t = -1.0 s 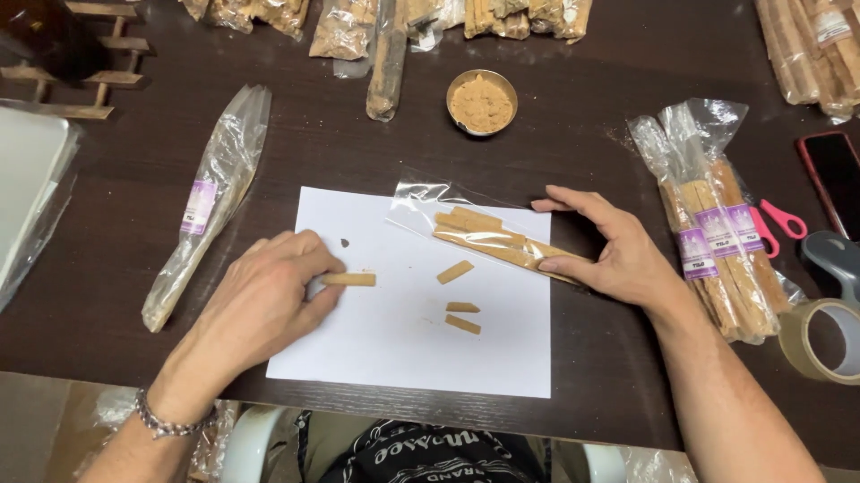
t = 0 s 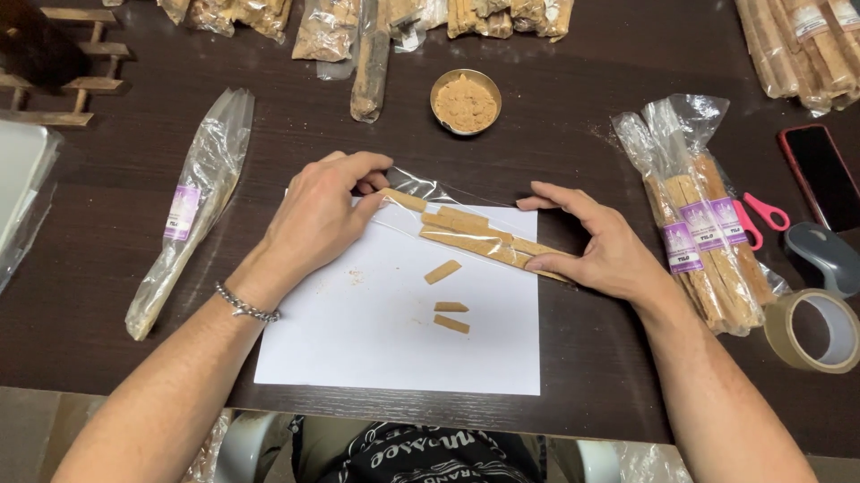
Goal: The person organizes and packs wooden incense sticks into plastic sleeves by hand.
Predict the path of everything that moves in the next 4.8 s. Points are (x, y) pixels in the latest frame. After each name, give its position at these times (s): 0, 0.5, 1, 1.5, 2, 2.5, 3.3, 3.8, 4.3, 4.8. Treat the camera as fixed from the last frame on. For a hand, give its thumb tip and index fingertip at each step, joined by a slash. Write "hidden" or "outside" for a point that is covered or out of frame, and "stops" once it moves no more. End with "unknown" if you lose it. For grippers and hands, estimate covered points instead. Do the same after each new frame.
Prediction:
short flat wooden stick piece: (403, 200) (417, 204) (439, 210) hidden hidden hidden hidden hidden hidden hidden
left hand: (377, 197)/(390, 170) (378, 179)/(376, 147) (410, 178)/(397, 152) (406, 181)/(392, 157) (406, 185)/(393, 158) (403, 187)/(388, 160) (407, 188)/(392, 161) (404, 187)/(392, 164) (407, 190)/(392, 159) (412, 197)/(397, 166)
right hand: (527, 268)/(531, 184) (527, 267)/(533, 181) (526, 267)/(523, 206) (524, 262)/(512, 239) (521, 262)/(509, 242) (516, 269)/(511, 232) (513, 277)/(501, 229) (510, 277)/(500, 238) (524, 280)/(524, 220) (521, 277)/(522, 244)

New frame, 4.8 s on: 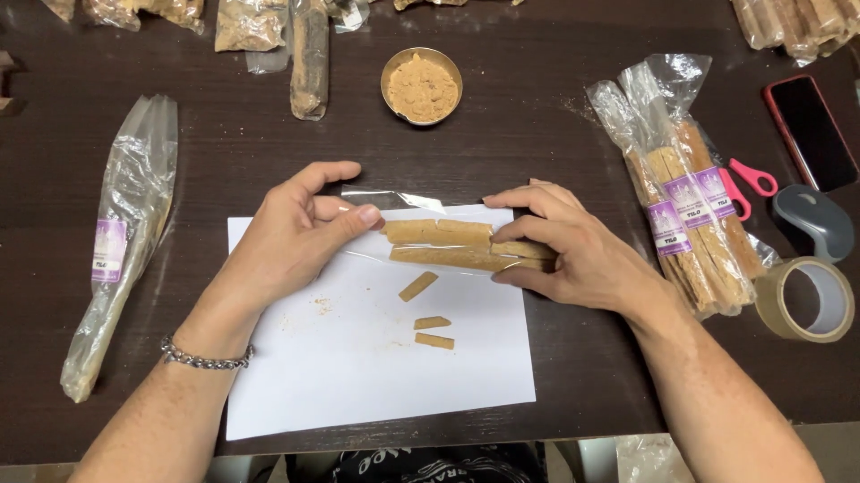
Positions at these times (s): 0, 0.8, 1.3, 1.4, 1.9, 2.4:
left hand: (368, 209)/(350, 171) (378, 217)/(361, 177) (375, 215)/(359, 179) (375, 213)/(360, 179) (384, 193)/(371, 167) (419, 191)/(420, 170)
right hand: (499, 280)/(496, 245) (487, 275)/(478, 239) (489, 269)/(477, 268) (487, 267)/(476, 268) (490, 272)/(472, 256) (497, 273)/(470, 259)

